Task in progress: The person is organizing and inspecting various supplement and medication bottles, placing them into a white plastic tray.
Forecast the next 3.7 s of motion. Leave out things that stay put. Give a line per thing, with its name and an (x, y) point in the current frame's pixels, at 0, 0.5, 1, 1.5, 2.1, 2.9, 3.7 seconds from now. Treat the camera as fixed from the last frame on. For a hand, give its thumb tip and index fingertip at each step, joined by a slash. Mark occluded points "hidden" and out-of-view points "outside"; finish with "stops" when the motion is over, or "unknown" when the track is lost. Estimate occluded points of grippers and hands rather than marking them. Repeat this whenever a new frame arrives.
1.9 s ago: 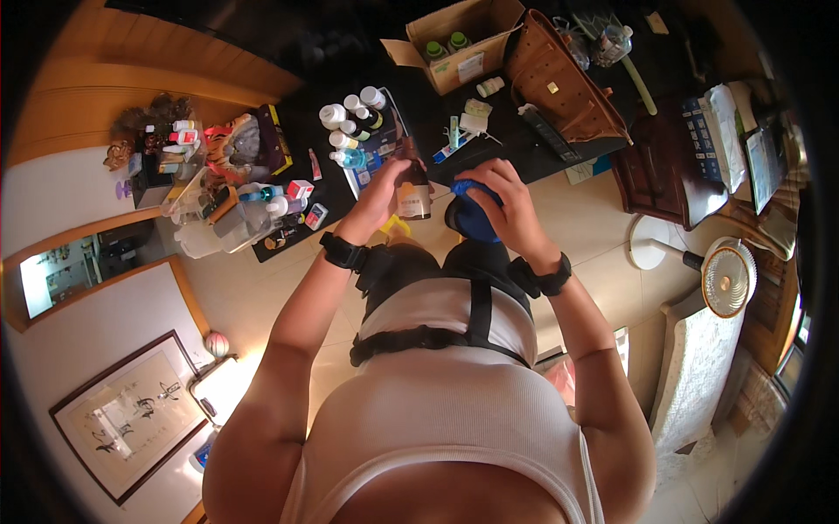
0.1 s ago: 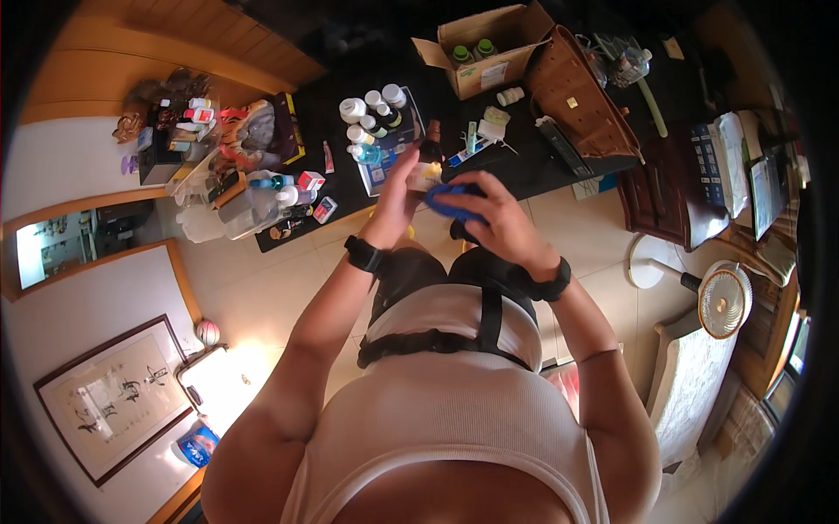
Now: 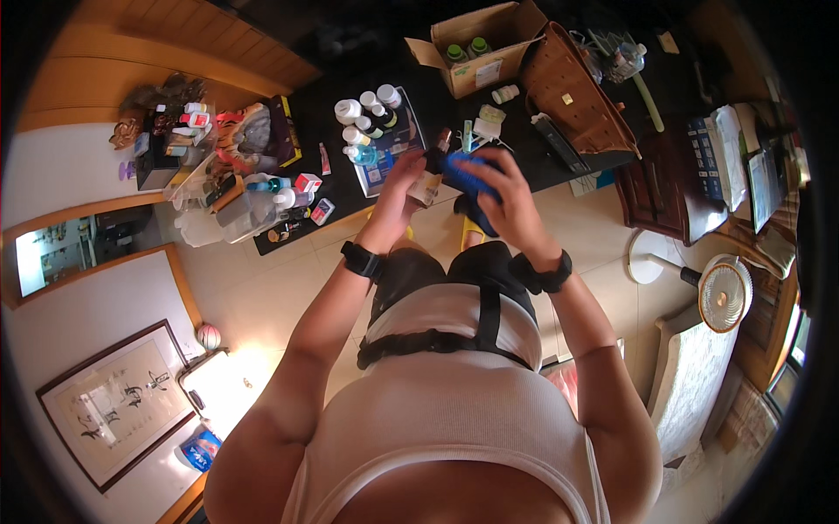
brown glass bottle with white label: (431, 174) (431, 160) (434, 182) (426, 161) (427, 181) (443, 186) (433, 175)
blue cloth: (468, 178) (441, 182) (483, 172) (441, 182) (471, 166) (478, 185) (487, 207)
left hand: (410, 156)/(422, 149) (404, 150)/(430, 138) (434, 170)/(437, 163) (394, 142)/(431, 148) (409, 143)/(437, 152) (430, 159)/(435, 164) (415, 147)/(436, 159)
right hand: (486, 196)/(462, 164) (456, 209)/(427, 181) (496, 180)/(477, 151) (460, 200)/(433, 177) (485, 173)/(468, 145) (489, 198)/(470, 175) (501, 215)/(479, 197)

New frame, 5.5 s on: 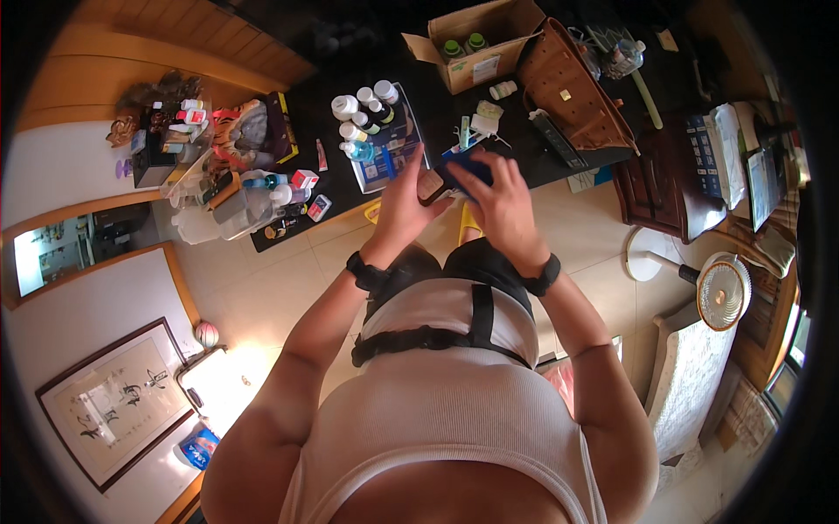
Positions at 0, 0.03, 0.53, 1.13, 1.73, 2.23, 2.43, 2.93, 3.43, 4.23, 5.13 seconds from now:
brown glass bottle with white label: (435, 183) (432, 187) (428, 183) (441, 182) (421, 183) (422, 164) (422, 161) (405, 152) (398, 125) (400, 109) (395, 109)
blue cloth: (469, 172) (459, 182) (476, 184) (474, 177) (488, 170) (426, 209) (436, 203) (481, 211) (521, 230) (507, 230) (522, 240)
left hand: (445, 200)/(421, 142) (445, 201)/(422, 143) (425, 193)/(426, 168) (419, 192)/(430, 181) (404, 179)/(417, 189) (391, 160)/(417, 168) (396, 156)/(421, 163) (399, 159)/(414, 159) (412, 136)/(404, 138) (410, 113)/(397, 101) (451, 138)/(444, 130)
right hand: (474, 199)/(454, 167) (469, 206)/(447, 176) (482, 205)/(461, 177) (480, 199)/(463, 172) (493, 188)/(477, 156) (433, 236)/(411, 213) (445, 224)/(426, 204) (497, 228)/(476, 206) (536, 241)/(520, 214) (513, 242)/(505, 215) (527, 256)/(521, 226)

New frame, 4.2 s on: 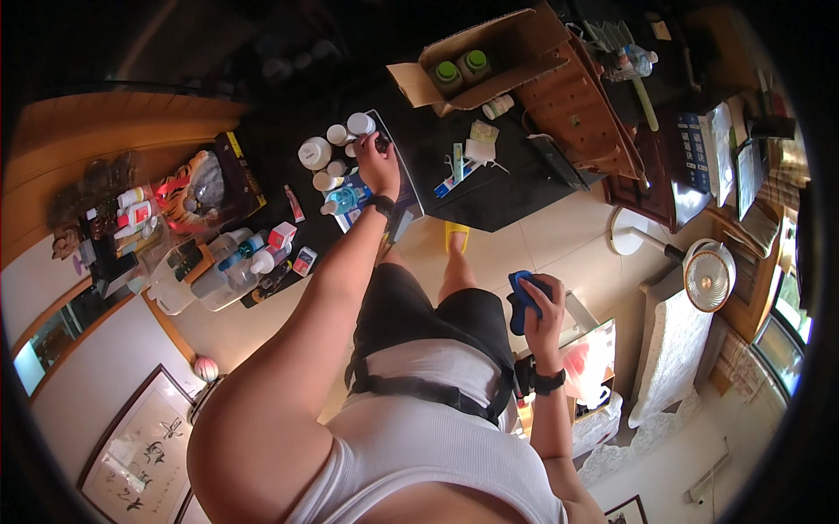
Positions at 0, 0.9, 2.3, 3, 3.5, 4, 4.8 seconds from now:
blue cloth: (526, 297) (538, 298) (509, 291) (533, 253) (517, 263) (496, 288) (486, 293)
slim mint-green box: (458, 160) (458, 160) (481, 286) (482, 268) (479, 277) (484, 257) (471, 276)
left hand: (390, 142)/(374, 132) (442, 168)/(433, 159) (470, 288)/(471, 274) (465, 276)/(457, 262) (472, 276)/(480, 267) (468, 286)/(475, 257) (450, 275)/(469, 274)
right hand: (531, 308)/(524, 282) (543, 312)/(537, 286) (513, 305)/(502, 292) (539, 260)/(536, 232) (520, 278)/(512, 254) (500, 303)/(488, 291) (492, 305)/(480, 293)

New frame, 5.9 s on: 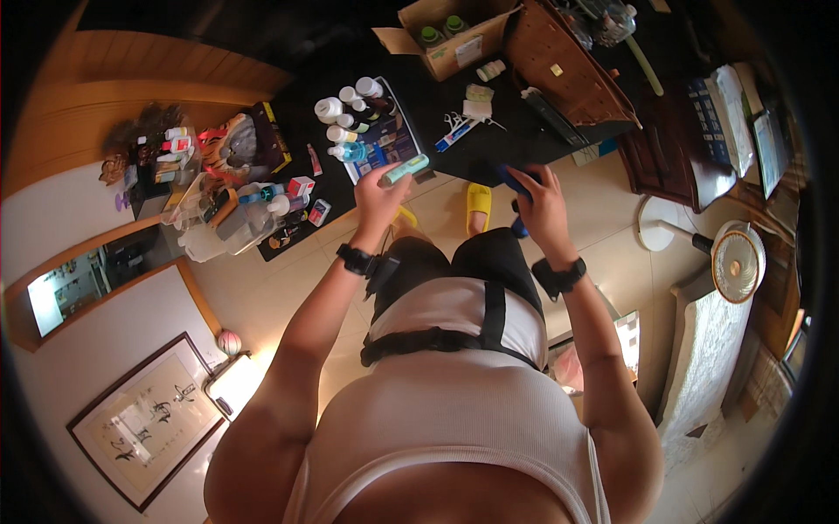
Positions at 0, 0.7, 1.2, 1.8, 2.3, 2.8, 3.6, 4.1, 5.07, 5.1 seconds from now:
blue cloth: (516, 187) (536, 247) (531, 240) (547, 235) (557, 256) (568, 262) (456, 171) (450, 167) (518, 222) (518, 224)
slim mint-green box: (405, 169) (399, 129) stops
pale green blister pack: (478, 93) (478, 93) (478, 93) (478, 93) (478, 93) (472, 95) (422, 159) (412, 182) (393, 167) (396, 165)
left hand: (407, 176)/(402, 167) (406, 132)/(399, 129) (410, 132)/(407, 135) (413, 138)/(399, 140) (464, 103)/(469, 87) (466, 109)/(457, 93) (425, 179)/(416, 150) (416, 197)/(409, 169) (395, 175)/(386, 161) (395, 172)/(386, 159)
right hand: (524, 197)/(513, 169) (547, 254)/(543, 227) (541, 248)/(537, 220) (554, 248)/(551, 218) (563, 268)/(563, 241) (573, 276)/(575, 247) (466, 191)/(444, 158) (460, 185)/(436, 154) (534, 228)/(517, 203) (534, 230)/(516, 206)

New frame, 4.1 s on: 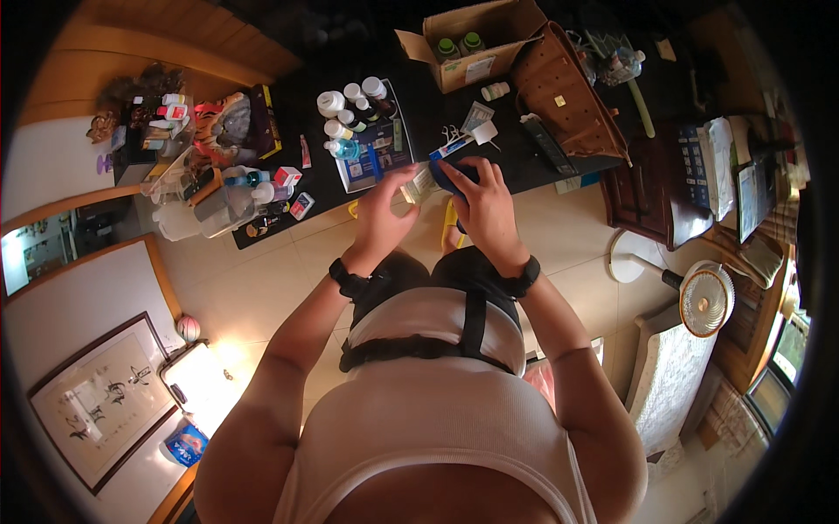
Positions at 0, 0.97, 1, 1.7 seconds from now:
blue cloth: (454, 177) (505, 239) (505, 242) (493, 247)
pale green blister pack: (418, 185) (387, 169) (389, 168) (404, 169)
left hand: (413, 201)/(412, 172) (385, 177)/(378, 163) (385, 175)/(378, 160) (394, 174)/(390, 165)
right hand: (460, 195)/(443, 161) (520, 247)/(507, 221) (519, 249)/(506, 223) (503, 258)/(494, 232)

